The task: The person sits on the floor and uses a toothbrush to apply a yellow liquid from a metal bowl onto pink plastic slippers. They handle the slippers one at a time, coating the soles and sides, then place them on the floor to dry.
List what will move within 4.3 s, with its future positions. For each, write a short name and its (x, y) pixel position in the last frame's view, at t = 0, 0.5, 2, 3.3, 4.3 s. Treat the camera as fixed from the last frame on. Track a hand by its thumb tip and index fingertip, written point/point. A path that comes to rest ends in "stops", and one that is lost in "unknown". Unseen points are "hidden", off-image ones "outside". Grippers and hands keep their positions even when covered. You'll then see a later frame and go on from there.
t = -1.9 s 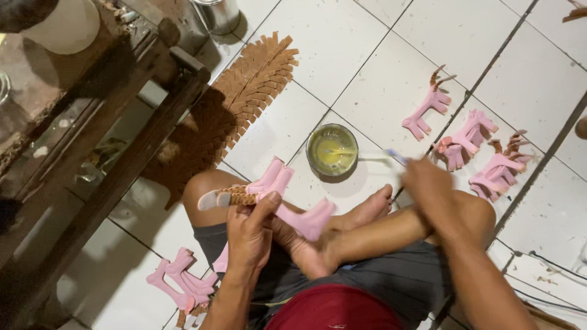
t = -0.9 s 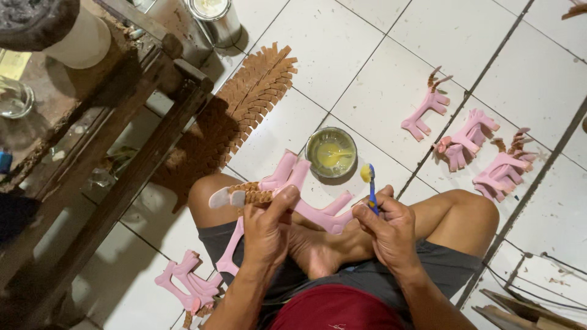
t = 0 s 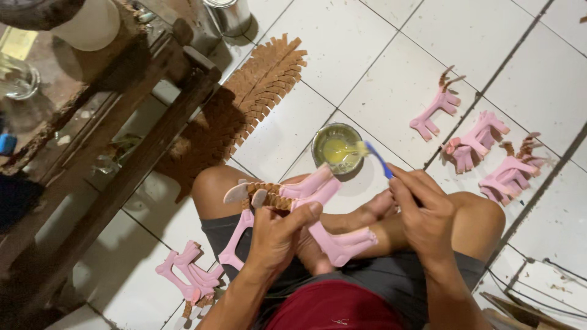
blue toothbrush: (382, 164) (377, 185) (385, 173) (454, 152) (390, 169)
pair of pink slipper uppers with brown braided straps: (312, 209) (312, 204) (314, 203) (277, 178) (284, 175)
left hand: (315, 209)/(317, 176) (318, 200)/(314, 166) (318, 194)/(306, 158) (304, 199)/(306, 179) (313, 196)/(317, 172)
right hand: (393, 183)/(390, 165) (388, 200)/(381, 184) (395, 192)/(393, 177) (456, 174)/(457, 163) (398, 186)/(396, 168)

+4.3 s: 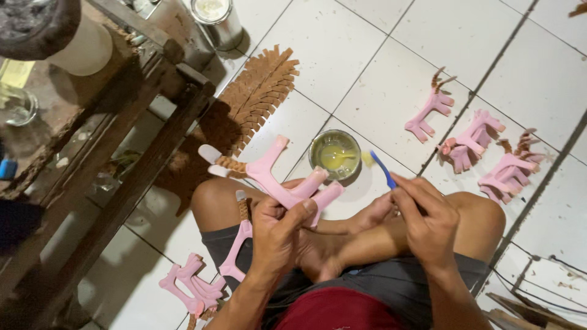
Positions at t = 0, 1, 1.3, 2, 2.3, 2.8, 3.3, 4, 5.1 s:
blue toothbrush: (385, 173) (411, 168) (483, 171) (461, 183) (449, 183) (444, 181) (449, 178) (473, 169) (347, 166)
pair of pink slipper uppers with brown braided straps: (278, 185) (285, 182) (312, 168) (403, 130) (418, 125) (409, 125) (420, 123) stops
pink slipper upper with brown braided strap: (236, 248) (236, 248) (236, 248) hidden hidden hidden hidden (245, 232) (299, 193)
left hand: (309, 204)/(313, 180) (313, 202)/(314, 179) (318, 186)/(327, 173) (375, 151)/(381, 137) (388, 147)/(399, 138) (380, 139)/(380, 131) (352, 147)/(349, 126) (247, 240)/(237, 229) (294, 180)/(301, 179)
right hand: (394, 190)/(391, 172) (421, 181)/(418, 163) (483, 188)/(482, 178) (460, 198)/(461, 192) (451, 197)/(451, 192) (446, 197)/(445, 191) (450, 193)/(448, 190) (473, 187)/(473, 184) (362, 185)/(354, 168)

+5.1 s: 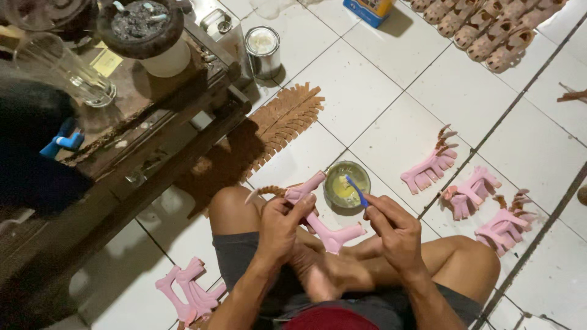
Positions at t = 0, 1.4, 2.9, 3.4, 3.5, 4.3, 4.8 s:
blue toothbrush: (359, 193) (358, 211) (359, 220) (376, 219) (364, 218) (370, 229) (378, 217)
pink slipper upper with brown braided strap: (310, 213) (311, 237) (316, 241) (317, 237) (317, 239) (322, 240) (315, 240)
left hand: (310, 199)/(315, 199) (314, 213)/(327, 202) (316, 216)/(331, 210) (318, 209)/(331, 199) (319, 211)/(332, 201) (324, 214)/(328, 215) (319, 210)/(332, 203)
right hand: (371, 213)/(365, 196) (371, 227)/(366, 209) (372, 236)/(363, 225) (386, 234)/(369, 222) (375, 236)/(369, 221) (385, 241)/(372, 231) (389, 234)/(372, 222)

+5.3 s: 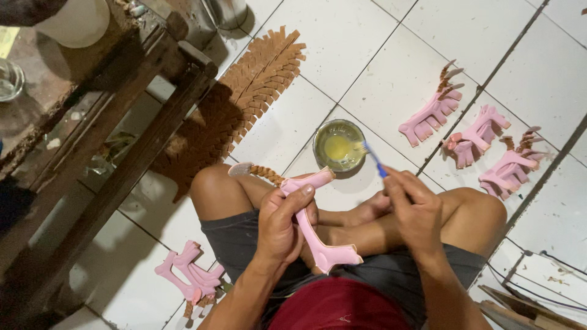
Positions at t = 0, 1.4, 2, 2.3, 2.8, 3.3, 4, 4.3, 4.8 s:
blue toothbrush: (377, 163) (453, 151) (379, 184) (403, 162) (393, 188) (501, 169) (494, 186) (471, 174) (458, 177)
pink slipper upper with brown braided strap: (305, 222) (274, 177) (300, 178) (304, 177) (306, 175) (324, 165) (397, 134) (416, 118) (422, 109)
left hand: (307, 188)/(324, 176) (296, 186)/(303, 174) (323, 190)/(331, 176) (324, 191)/(335, 176) (328, 191)/(338, 176) (319, 184)/(340, 177) (360, 153)/(360, 143) (381, 124)/(384, 122) (392, 114)/(398, 110)
right hand: (387, 181)/(383, 166) (459, 175)/(461, 159) (393, 199)/(388, 182) (411, 180)/(411, 163) (406, 200)/(403, 181) (502, 178)/(499, 165) (486, 203)/(491, 190) (469, 190)/(471, 184) (459, 193)/(457, 188)

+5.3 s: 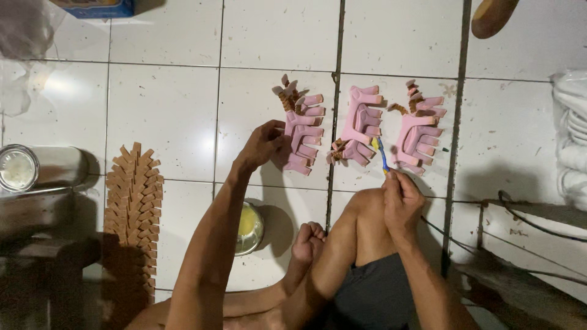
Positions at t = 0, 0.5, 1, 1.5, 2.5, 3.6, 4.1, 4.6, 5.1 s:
blue toothbrush: (383, 158) (387, 146) (275, 166) (250, 205) (270, 193) (268, 243) (277, 238) (267, 268) (282, 256)
pair of pink slipper uppers with coral flower: outside outside outside outside outside (222, 298) (225, 291) (214, 294) (221, 299)
left hand: (288, 136)/(291, 124) (208, 214)/(201, 201) outside outside outside (200, 292)/(226, 275) (221, 296)/(247, 273) (214, 291)/(235, 258) (206, 308)/(237, 274)
right hand: (391, 175)/(385, 175) (395, 164)/(392, 160) (286, 177)/(284, 173) (262, 211)/(260, 206) (283, 203)/(281, 199) (262, 262)/(261, 258) (263, 256)/(264, 250) (249, 283)/(250, 266) (265, 280)/(273, 270)

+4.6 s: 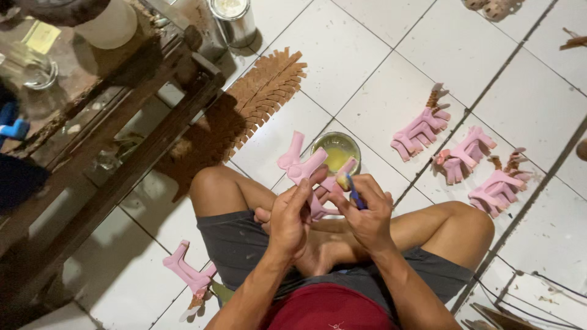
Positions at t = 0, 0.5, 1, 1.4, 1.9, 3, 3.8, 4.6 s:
blue toothbrush: (354, 193) (368, 193) (374, 207) (364, 210) (361, 214) (364, 176) (370, 181) (370, 180)
pair of pink slipper uppers with coral flower: (315, 179) (318, 185) (316, 184) (316, 185) (315, 183) (273, 213) (283, 231) (312, 218)
left hand: (301, 182)/(322, 174) (303, 184)/(332, 180) (296, 180)/(324, 175) (298, 179)/(327, 178) (298, 180)/(320, 173) (260, 201)/(262, 189) (301, 219)/(308, 241) (336, 220)/(343, 207)
right hand: (329, 196)/(341, 184) (339, 204)/(349, 202) (349, 217)/(359, 213) (345, 219)/(352, 212) (345, 224)/(347, 202) (344, 189)/(344, 182) (360, 197)/(365, 213) (381, 202)/(373, 216)

